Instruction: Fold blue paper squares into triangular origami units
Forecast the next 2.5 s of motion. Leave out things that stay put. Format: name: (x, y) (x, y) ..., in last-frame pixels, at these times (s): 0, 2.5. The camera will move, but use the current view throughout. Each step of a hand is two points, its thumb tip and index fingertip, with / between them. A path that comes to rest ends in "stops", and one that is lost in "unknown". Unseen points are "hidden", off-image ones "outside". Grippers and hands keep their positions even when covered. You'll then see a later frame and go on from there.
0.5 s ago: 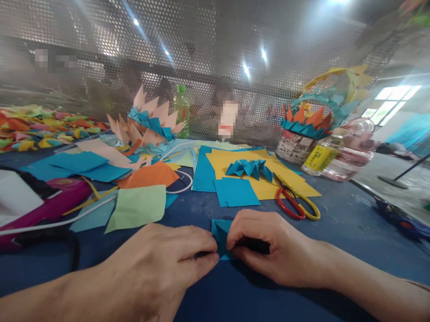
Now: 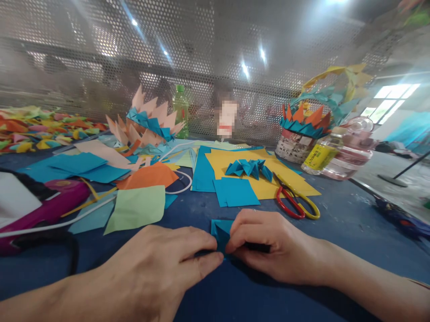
blue origami paper piece: (222, 236) (231, 240)
right hand: (238, 250)/(229, 259) (258, 229)/(229, 236)

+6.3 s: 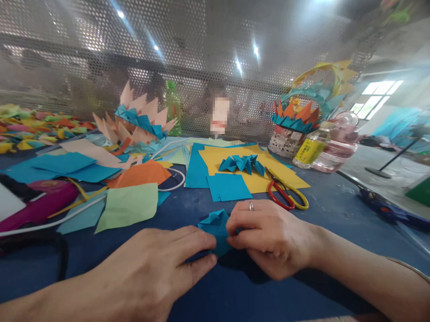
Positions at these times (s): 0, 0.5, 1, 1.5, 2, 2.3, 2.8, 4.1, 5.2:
blue origami paper piece: (218, 231) (221, 235) (220, 224) (216, 218) (216, 219) (218, 217) (218, 218) (222, 228) (213, 237)
right hand: (243, 239)/(238, 254) (243, 218)/(220, 224) (235, 223)/(231, 227) (229, 228)/(220, 229) (235, 230)/(224, 239) (235, 230)/(225, 240) (241, 235)/(230, 243) (236, 216)/(228, 213) (232, 226)/(220, 233)

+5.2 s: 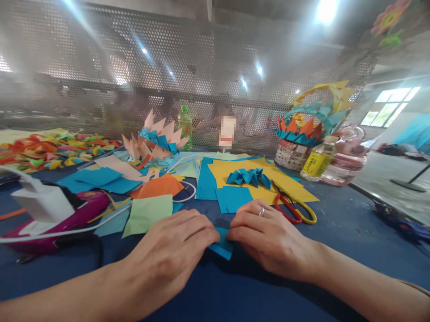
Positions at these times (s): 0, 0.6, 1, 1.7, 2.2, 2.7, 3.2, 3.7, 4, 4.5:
blue origami paper piece: (222, 243) (220, 239) (222, 239) (223, 256) (218, 250) (216, 245) (215, 239) (215, 240) (216, 240) (218, 243)
left hand: (201, 236)/(221, 243) (199, 236)/(217, 245) (200, 232)/(216, 243) (199, 242)/(216, 260) (198, 240)/(214, 255) (214, 256)/(208, 262) (204, 238)/(200, 243) (203, 240)/(207, 238) (204, 242)/(208, 238) (204, 236)/(210, 244)
right hand: (239, 234)/(229, 241) (225, 253)/(223, 234) (234, 235)/(223, 237) (245, 259)/(222, 250) (232, 247)/(232, 251) (228, 248)/(226, 252) (225, 243)/(225, 239) (228, 243)/(216, 233) (232, 245)/(225, 238) (225, 246)/(222, 239)

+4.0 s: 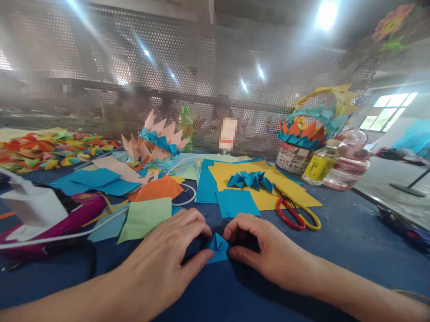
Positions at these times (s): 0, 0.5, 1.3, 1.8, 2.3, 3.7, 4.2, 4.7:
blue origami paper piece: (218, 248) (219, 251) (220, 248) (221, 241) (220, 237) (220, 251) (220, 251) (220, 266)
left hand: (204, 249)/(209, 245) (205, 243)/(211, 253) (206, 245)/(210, 253) (205, 238)/(201, 252) (202, 236)/(197, 249) (210, 246)/(203, 259) (209, 251)/(209, 258) (210, 253)/(215, 255)
right hand: (234, 253)/(227, 245) (227, 254)/(224, 246) (233, 248)/(226, 253) (231, 242)/(228, 247) (230, 236)/(232, 242) (227, 261)/(228, 259) (227, 255)/(225, 242) (226, 262)/(226, 249)

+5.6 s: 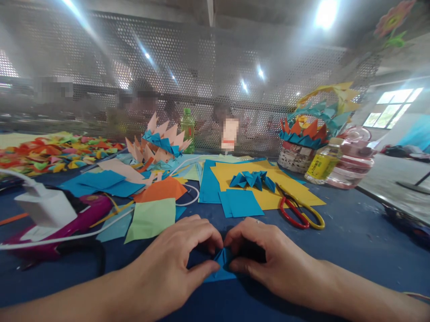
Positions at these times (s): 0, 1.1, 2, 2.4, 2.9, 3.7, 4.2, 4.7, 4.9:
blue origami paper piece: (222, 265) (222, 268) (226, 268) (224, 268) (224, 264) (227, 257) (226, 259) (227, 262) (226, 263)
left hand: (208, 259)/(216, 256) (205, 260)/(219, 249) (211, 257)/(218, 265) (209, 255)/(213, 268) (207, 256)/(214, 272) (207, 261)/(212, 282) (195, 268)/(222, 280) (197, 273)/(218, 275) (198, 276)/(218, 272)
right hand: (233, 268)/(228, 255) (233, 262)/(222, 252) (237, 261)/(233, 261) (234, 257)/(231, 263) (237, 255)/(231, 270) (240, 259)/(234, 273) (242, 259)/(234, 272) (241, 270)/(248, 281) (241, 269)/(252, 283)

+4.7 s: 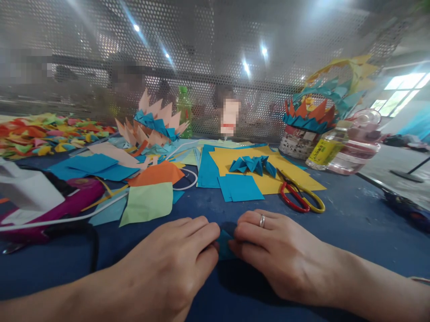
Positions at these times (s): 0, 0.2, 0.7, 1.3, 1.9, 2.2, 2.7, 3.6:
blue origami paper piece: (225, 245) (225, 245) (226, 239) (226, 246) (228, 253) (219, 250) (271, 163) (265, 162)
left hand: (194, 257)/(217, 257) (195, 259)/(216, 255) (222, 270)/(245, 266) (224, 273)/(225, 264) (216, 243)/(225, 259) (212, 233)/(223, 236) (211, 217)/(217, 218) (211, 221)/(214, 230)
right hand: (240, 252)/(247, 262) (240, 251)/(251, 264) (245, 249)/(251, 263) (244, 248)/(247, 260) (230, 240)/(219, 226) (233, 247)/(230, 238) (274, 163)/(272, 158) (245, 188)/(247, 182)

